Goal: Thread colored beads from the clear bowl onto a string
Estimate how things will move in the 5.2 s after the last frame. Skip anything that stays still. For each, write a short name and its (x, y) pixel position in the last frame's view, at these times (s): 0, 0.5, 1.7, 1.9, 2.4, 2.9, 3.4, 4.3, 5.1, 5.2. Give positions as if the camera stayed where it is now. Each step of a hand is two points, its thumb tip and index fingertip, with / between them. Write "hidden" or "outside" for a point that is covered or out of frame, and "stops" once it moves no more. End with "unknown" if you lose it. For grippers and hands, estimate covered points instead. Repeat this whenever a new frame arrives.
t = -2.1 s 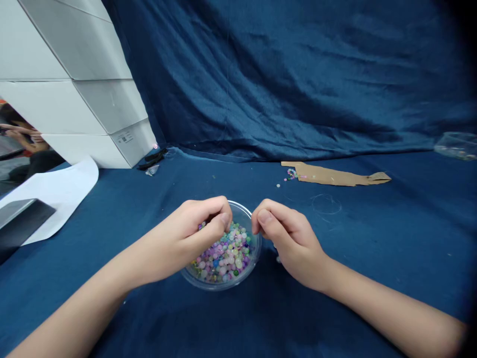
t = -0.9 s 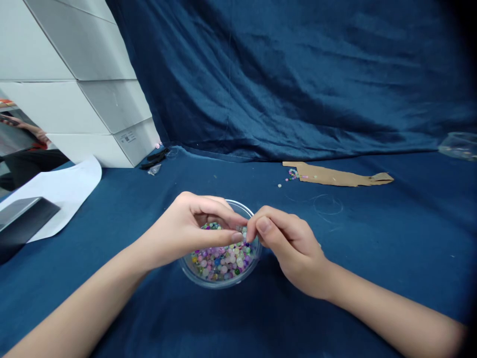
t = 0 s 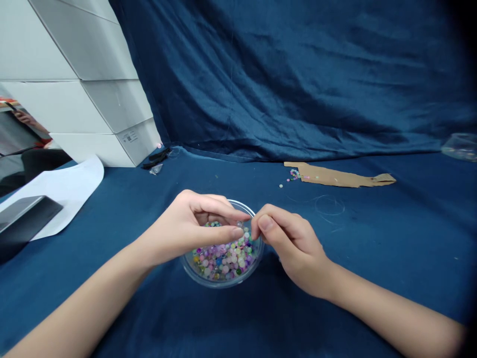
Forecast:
clear string with colored beads: hidden hidden (262, 240) (8, 2) hidden hidden hidden hidden (283, 246) (282, 246)
left hand: (246, 235)/(253, 221) (246, 235)/(257, 224) (245, 231)/(253, 227) (246, 234)/(254, 223) (243, 230)/(257, 224) (245, 229)/(255, 223) (245, 227)/(257, 222) (293, 184)/(312, 182) (243, 243)/(246, 251) (242, 242)/(247, 252)
right hand: (257, 218)/(256, 244) (249, 220)/(262, 250) (250, 220)/(265, 251) (251, 218)/(265, 250) (252, 217)/(262, 247) (252, 217)/(263, 246) (251, 219)/(264, 250) (286, 179)/(278, 206) (267, 192)/(270, 214) (268, 191)/(271, 213)

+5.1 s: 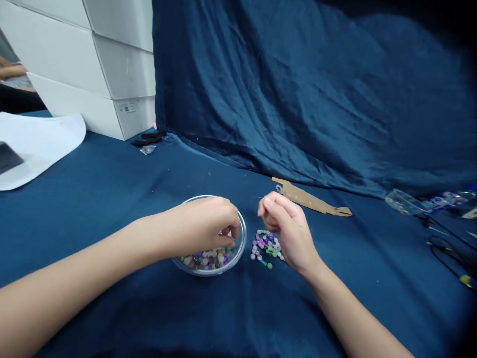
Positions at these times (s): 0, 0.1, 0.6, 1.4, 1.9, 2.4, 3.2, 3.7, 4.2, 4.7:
clear string with colored beads: (267, 246) (265, 246) (261, 246) (253, 253) (253, 253) (253, 251) (254, 251) (254, 251) (252, 254) (256, 254)
left hand: (229, 239)/(231, 246) (228, 239)/(231, 248) (236, 227)/(242, 230) (241, 229)/(246, 215) (241, 229)/(245, 215) (241, 225)/(246, 214) (242, 219)/(253, 207) (244, 223)/(247, 216) (244, 211)/(250, 202) (246, 210)/(255, 220)
right hand: (264, 199)/(261, 218) (264, 198)/(261, 216) (261, 201)/(258, 222) (260, 217)/(249, 233) (260, 216)/(251, 234) (252, 215)/(250, 235) (252, 212)/(254, 237) (253, 211)/(253, 236) (239, 221)/(237, 217) (242, 221)/(239, 220)

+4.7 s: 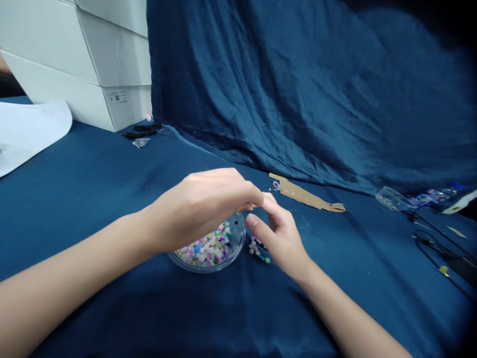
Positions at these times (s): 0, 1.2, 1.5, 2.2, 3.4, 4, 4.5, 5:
left hand: (248, 203)/(257, 213) (220, 230)/(216, 231) (224, 225)/(228, 230) (240, 229)/(248, 218) (242, 227)/(245, 219) (241, 226)/(256, 206) (231, 212)/(241, 215) (214, 240)/(213, 244)
right hand: (242, 215)/(239, 214) (263, 195)/(260, 217) (259, 199)/(256, 221) (255, 218)/(247, 238) (244, 217)/(240, 241) (248, 213)/(241, 231) (267, 203)/(262, 224) (295, 186)/(286, 203)

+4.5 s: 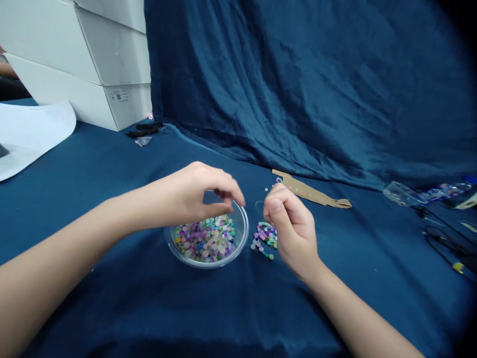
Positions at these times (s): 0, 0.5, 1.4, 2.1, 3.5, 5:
clear string with colored beads: (265, 238) (264, 237) (259, 241) (254, 243) (257, 241) (254, 243)
left hand: (233, 210)/(243, 212) (216, 237)/(216, 241) (237, 218)/(244, 217) (204, 221)/(208, 228) (241, 225)/(246, 214) (244, 227)/(248, 214)
right hand: (270, 200)/(265, 221) (299, 182)/(290, 199) (257, 209)/(251, 218) (251, 210)/(247, 219) (255, 212)/(252, 219) (245, 216)/(243, 225)

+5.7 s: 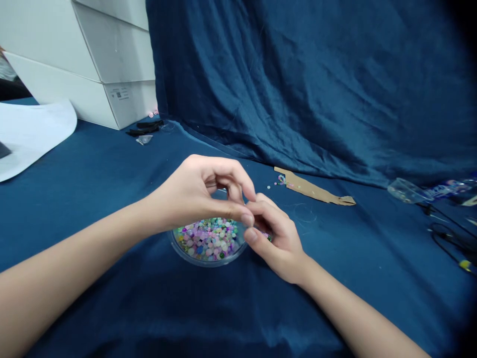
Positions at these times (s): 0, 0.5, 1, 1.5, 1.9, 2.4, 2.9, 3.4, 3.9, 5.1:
left hand: (256, 223)/(251, 203) (214, 198)/(209, 202) (204, 205)/(201, 211) (249, 210)/(255, 206) (251, 219)/(255, 208) (251, 220)/(254, 208) (250, 222)/(258, 208) (204, 225)/(203, 225) (201, 234)/(198, 242) (247, 225)/(253, 215)
right hand: (237, 231)/(235, 224) (292, 184)/(283, 201) (278, 189)/(268, 206) (264, 210)/(252, 218) (262, 212)/(255, 224) (256, 214)/(254, 229) (250, 213)/(250, 222) (286, 197)/(273, 214) (276, 198)/(267, 217) (260, 217)/(251, 228)

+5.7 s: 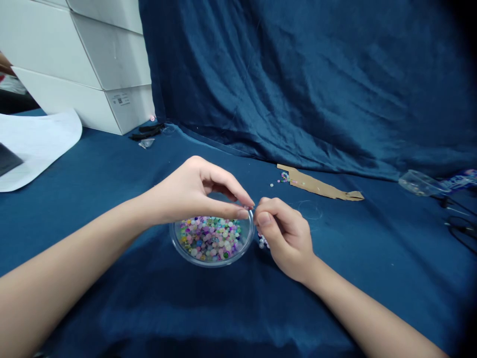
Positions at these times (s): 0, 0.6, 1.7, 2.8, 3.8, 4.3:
pale yellow bead: hidden hidden hidden (244, 193) (244, 202) (243, 204)
left hand: (247, 218)/(253, 210) (247, 216)/(253, 208) (191, 218)/(190, 220) (248, 202)/(258, 194) (247, 211)/(259, 207) (241, 210)/(255, 208)
right hand: (255, 216)/(255, 232) (252, 213)/(258, 232) (295, 190)/(282, 210) (267, 203)/(262, 225) (256, 203)/(255, 221) (256, 201)/(255, 220)

